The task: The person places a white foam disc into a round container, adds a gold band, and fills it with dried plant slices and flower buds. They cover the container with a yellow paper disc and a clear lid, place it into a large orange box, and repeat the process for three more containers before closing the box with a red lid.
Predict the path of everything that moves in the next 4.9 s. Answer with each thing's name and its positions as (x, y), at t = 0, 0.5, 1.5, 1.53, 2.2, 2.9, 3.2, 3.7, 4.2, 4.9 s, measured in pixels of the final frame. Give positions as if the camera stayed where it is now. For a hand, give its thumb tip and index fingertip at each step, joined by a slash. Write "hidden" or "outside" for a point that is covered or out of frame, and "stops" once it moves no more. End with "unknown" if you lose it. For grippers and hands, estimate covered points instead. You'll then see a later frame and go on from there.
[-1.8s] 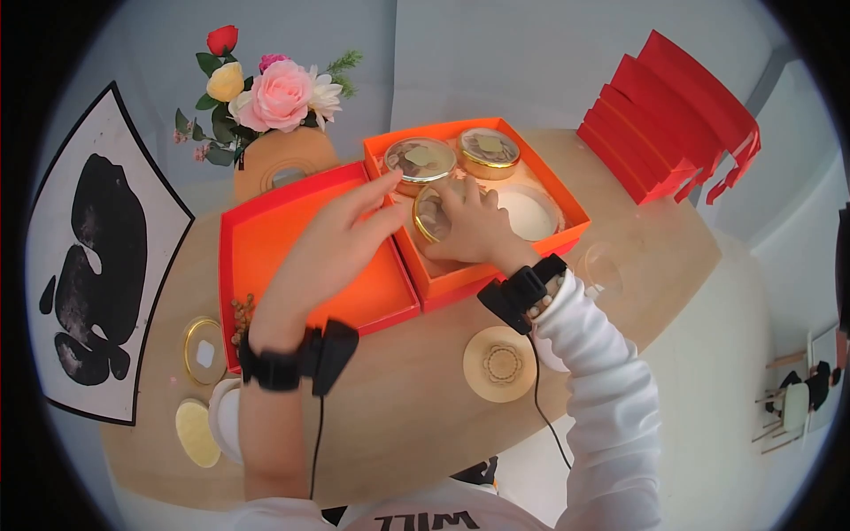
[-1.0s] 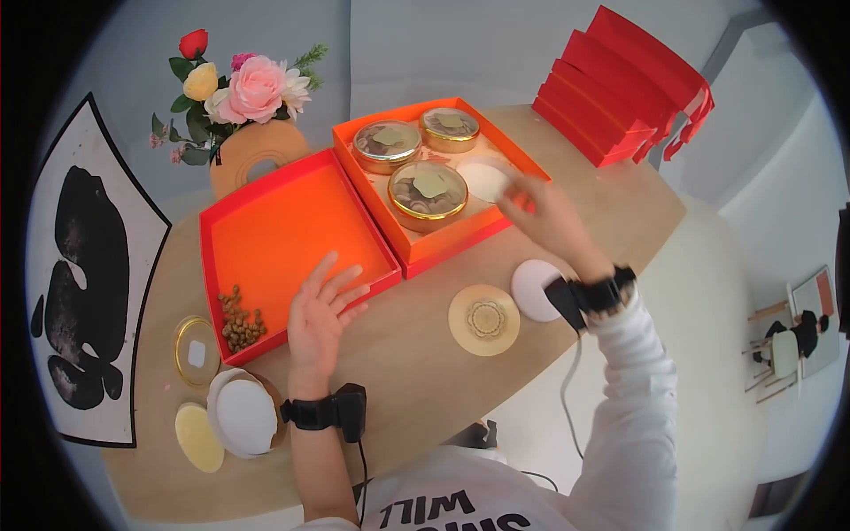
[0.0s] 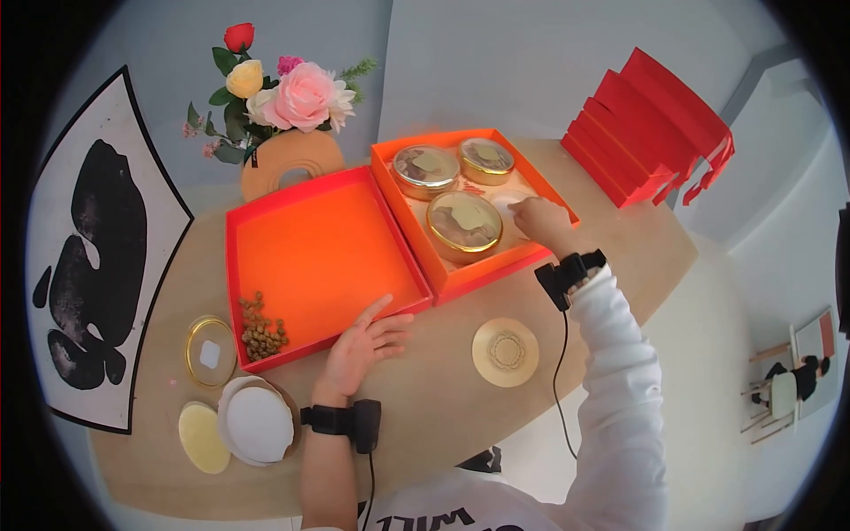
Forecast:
clear round plastic container: hidden hidden (421, 277) (403, 298) (363, 318) (362, 296) (372, 292) (374, 301) (372, 301) (350, 205)
gold printed card disc with white back: (506, 352) (506, 352) (506, 352) (506, 352) (495, 347) (354, 297) (351, 300) (344, 323) (359, 320) (337, 224)
left hand: (359, 318)/(388, 297) (357, 316)/(387, 295) (321, 337)/(376, 314) (317, 340)/(374, 315) (294, 343)/(336, 299) (294, 328)/(334, 300) (295, 327)/(335, 298) (304, 329)/(346, 308) (293, 340)/(320, 304) outside
right hand: (521, 216)/(514, 206) (531, 207)/(521, 198) (471, 373)/(460, 369) (451, 386)/(438, 382) (485, 384)/(477, 323) (364, 339)/(335, 319) (357, 343)/(330, 331) (338, 356)/(337, 345) (358, 270)/(355, 258) (345, 196)/(336, 190)

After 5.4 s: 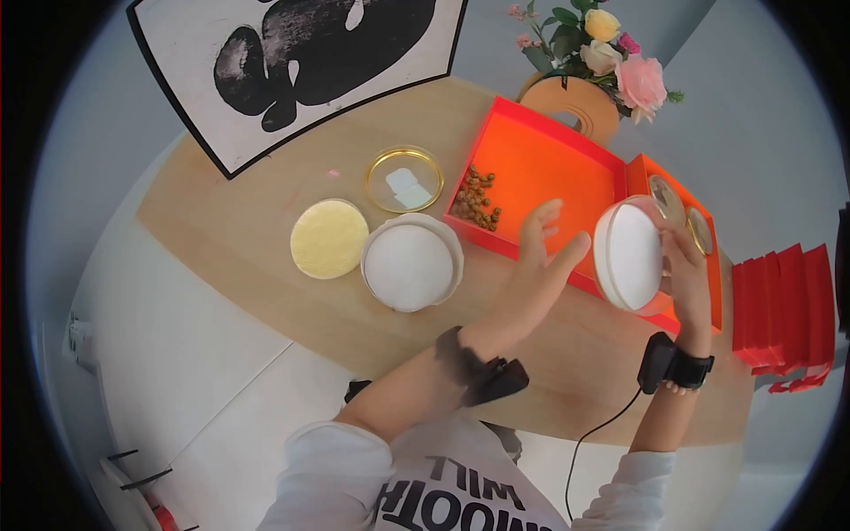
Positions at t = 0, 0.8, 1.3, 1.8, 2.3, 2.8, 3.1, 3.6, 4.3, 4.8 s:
clear round plastic container: (635, 255) (578, 265) (596, 265) (592, 265) (585, 261) (586, 269) (588, 269) (587, 261) (588, 268) (583, 262)
gold printed card disc with white back: (630, 258) (571, 265) (590, 264) (588, 262) stops
gold paper band with white inside: (412, 262) (413, 261) (465, 192) (602, 218) (607, 230) (581, 258) (588, 254) (643, 240) (584, 261) (588, 257)
left hand: (571, 234)/(568, 216) (553, 242)/(575, 246) (549, 242)/(578, 251) (561, 251)/(591, 256) (569, 278)/(581, 248) (574, 287)/(589, 252) (572, 284)/(582, 252) (563, 253)/(578, 244) (572, 257)/(578, 236) (570, 253)/(575, 234)
right hand: (665, 235)/(653, 226) (432, 309)/(433, 304) (524, 293)/(521, 282) (588, 305)/(578, 290) (618, 286)/(633, 266) (607, 230)/(606, 221) (623, 248)/(631, 235) (682, 271)/(683, 250) (626, 273)/(622, 231) (602, 258)/(596, 218)

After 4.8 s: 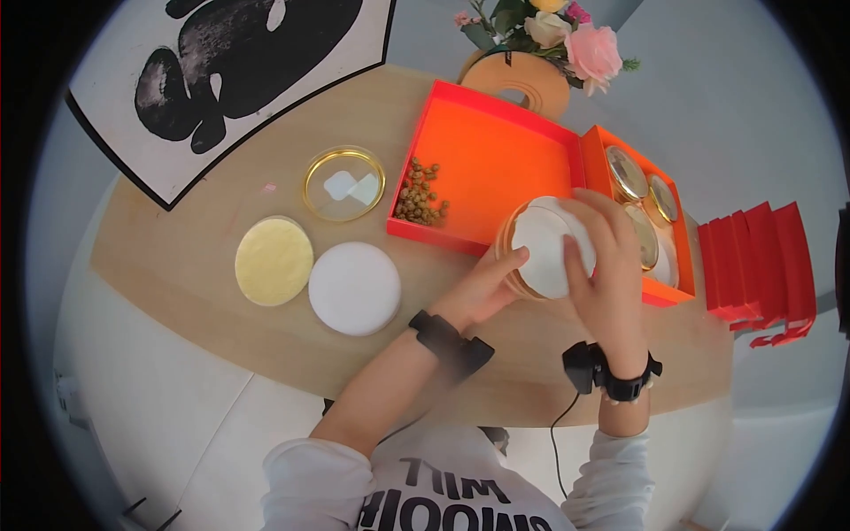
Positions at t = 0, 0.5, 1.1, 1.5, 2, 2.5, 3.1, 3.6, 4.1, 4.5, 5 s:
clear round plastic container: (543, 252) (546, 253) (545, 255) (545, 251) (540, 247) (546, 249) (547, 249) (547, 250) (542, 244) (544, 251) (505, 253)
gold paper band with white inside: (549, 247) (552, 251) (534, 254) (545, 249) (542, 244) (550, 248) (551, 247) (548, 245) (544, 241) (545, 247) (505, 249)
thick white foam disc: (355, 288) (351, 294) (577, 232) (545, 247) (542, 244) (550, 249) (552, 249) hidden hidden hidden hidden
yellow paper disc: (274, 260) (274, 260) (274, 260) (274, 260) (274, 260) (274, 260) (274, 199) (557, 243) (547, 239) (544, 249) (505, 252)
left hand: (528, 247)/(532, 221) (532, 251)/(524, 224) (527, 245)/(538, 223) (526, 249)/(535, 228) (526, 253)/(533, 225) (532, 254)/(535, 223) (529, 252)/(533, 223) (519, 240)/(539, 232) (518, 240)/(537, 231) (518, 242)/(536, 232) (473, 234)/(495, 228)
right hand: (564, 252)/(555, 211) (358, 294)/(364, 252) (609, 215)/(612, 195) (557, 237)/(563, 216) (549, 248)/(538, 224) (320, 296)/(287, 259) (329, 245)/(288, 201) (573, 287)/(546, 254) (540, 280)/(519, 243) (534, 270)/(523, 225) (512, 290)/(501, 251)

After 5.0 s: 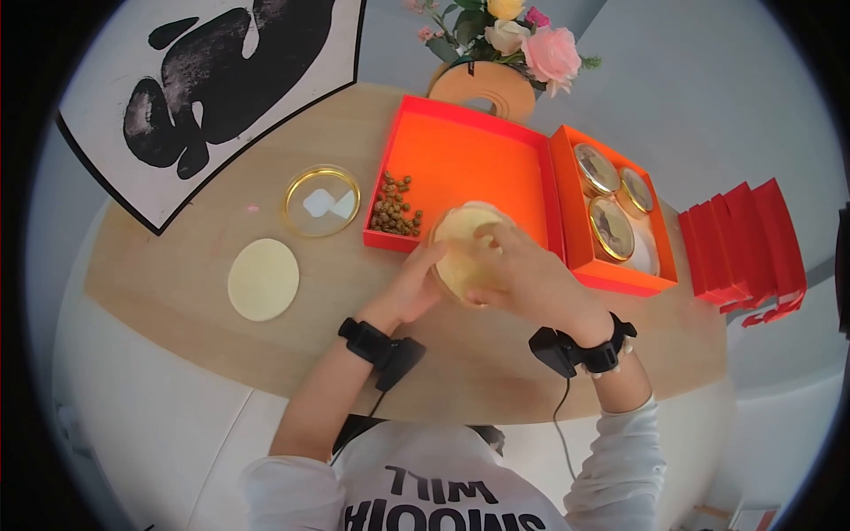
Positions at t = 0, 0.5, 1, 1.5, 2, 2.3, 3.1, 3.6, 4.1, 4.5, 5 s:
clear round plastic container: (475, 255) (461, 299) (460, 312) (458, 309) (456, 283) (455, 280) (445, 281) (453, 311) (453, 307) (454, 304) (455, 293)
gold paper band with white inside: (475, 251) (462, 299) (460, 313) (458, 309) (456, 283) (455, 280) (445, 281) (453, 311) (455, 307) (455, 304) (456, 292)
yellow paper disc: (474, 254) (458, 297) (457, 311) (456, 309) (455, 281) (455, 279) (445, 279) (452, 310) (452, 305) (453, 302) (454, 292)
dried flower buds: (394, 210) (394, 210) (390, 210) (414, 208) (457, 194) (479, 191) (447, 277) (438, 326) (440, 333) (442, 331) (445, 321)
left hand: (443, 239)/(466, 232) (429, 259)/(459, 254) (443, 274)/(466, 274) (438, 271)/(461, 268) (423, 244)/(449, 240) (420, 240)/(447, 235) (409, 233)/(443, 231) (432, 260)/(452, 272) (432, 258)/(452, 271) (430, 255)/(452, 264) (425, 247)/(450, 247)
right hand: (483, 289)/(469, 252) (444, 219)/(424, 188) (397, 225)/(390, 201) (415, 218)/(418, 206) (451, 196)/(450, 194) (483, 197)/(478, 191) (455, 247)/(454, 242) (437, 237)/(420, 208) (427, 215)/(422, 206) (434, 178)/(433, 176) (472, 187)/(463, 181)

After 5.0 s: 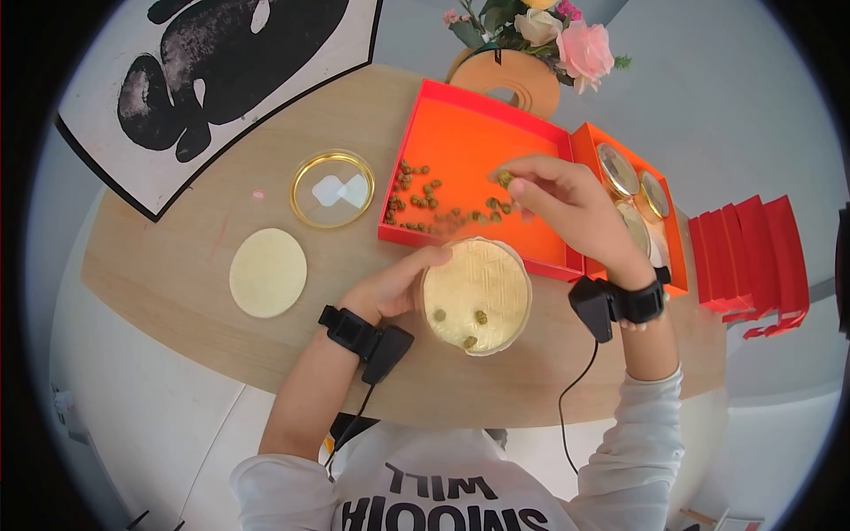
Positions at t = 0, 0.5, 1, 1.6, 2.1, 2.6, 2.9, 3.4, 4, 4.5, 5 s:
clear round plastic container: (475, 296) (471, 288) (472, 316) (473, 313) (477, 305) (473, 297) (474, 295) (476, 305) (480, 316) (481, 311) (481, 300)
gold paper band with white inside: (477, 296) (471, 288) (473, 316) (475, 313) (478, 305) (473, 297) (474, 295) (477, 305) (480, 316) (482, 311) (481, 300)
yellow paper disc: (475, 296) (471, 287) (472, 316) (473, 312) (477, 305) (473, 297) (474, 295) (475, 304) (480, 315) (481, 311) (481, 300)
dried flower buds: (464, 325) (471, 292) (465, 319) (468, 316) (470, 311) (468, 295) (467, 297) (468, 309) (471, 321) (473, 316) (479, 302)
left hand: (448, 248)/(471, 246) (438, 238)/(469, 234) (450, 261)/(474, 274) (452, 259)/(474, 273) (452, 255)/(473, 262) (444, 245)/(469, 247) (445, 244)/(471, 249) (451, 252)/(474, 259) (461, 267)/(478, 275) (459, 268)/(476, 271) (461, 262)/(475, 258)
right hand: (511, 189)/(498, 181) (487, 274)/(477, 256) (465, 235)/(452, 212) (440, 231)/(440, 227) (462, 201)/(459, 196) (483, 276)/(476, 260) (480, 279)/(472, 269) (483, 206)/(468, 182) (441, 216)/(429, 202) (450, 202)/(451, 198) (496, 269)/(491, 259)

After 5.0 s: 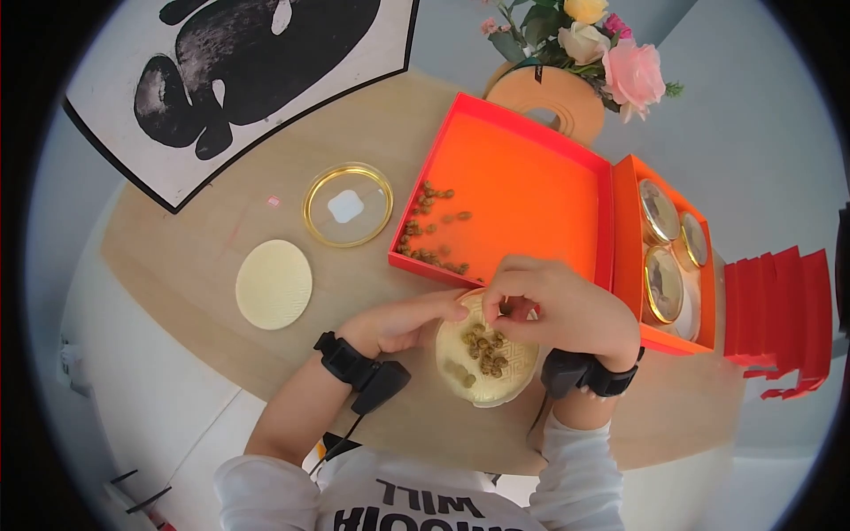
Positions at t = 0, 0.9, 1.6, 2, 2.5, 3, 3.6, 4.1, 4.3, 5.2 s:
right hand: (502, 324)/(498, 312) (510, 320)/(506, 311) (505, 318)/(500, 307) (527, 264)/(514, 240) (451, 262)/(429, 249) (457, 262)/(449, 259) (502, 311)/(492, 294) (489, 328)/(481, 308) (489, 330)/(481, 307) (440, 222)/(438, 195)

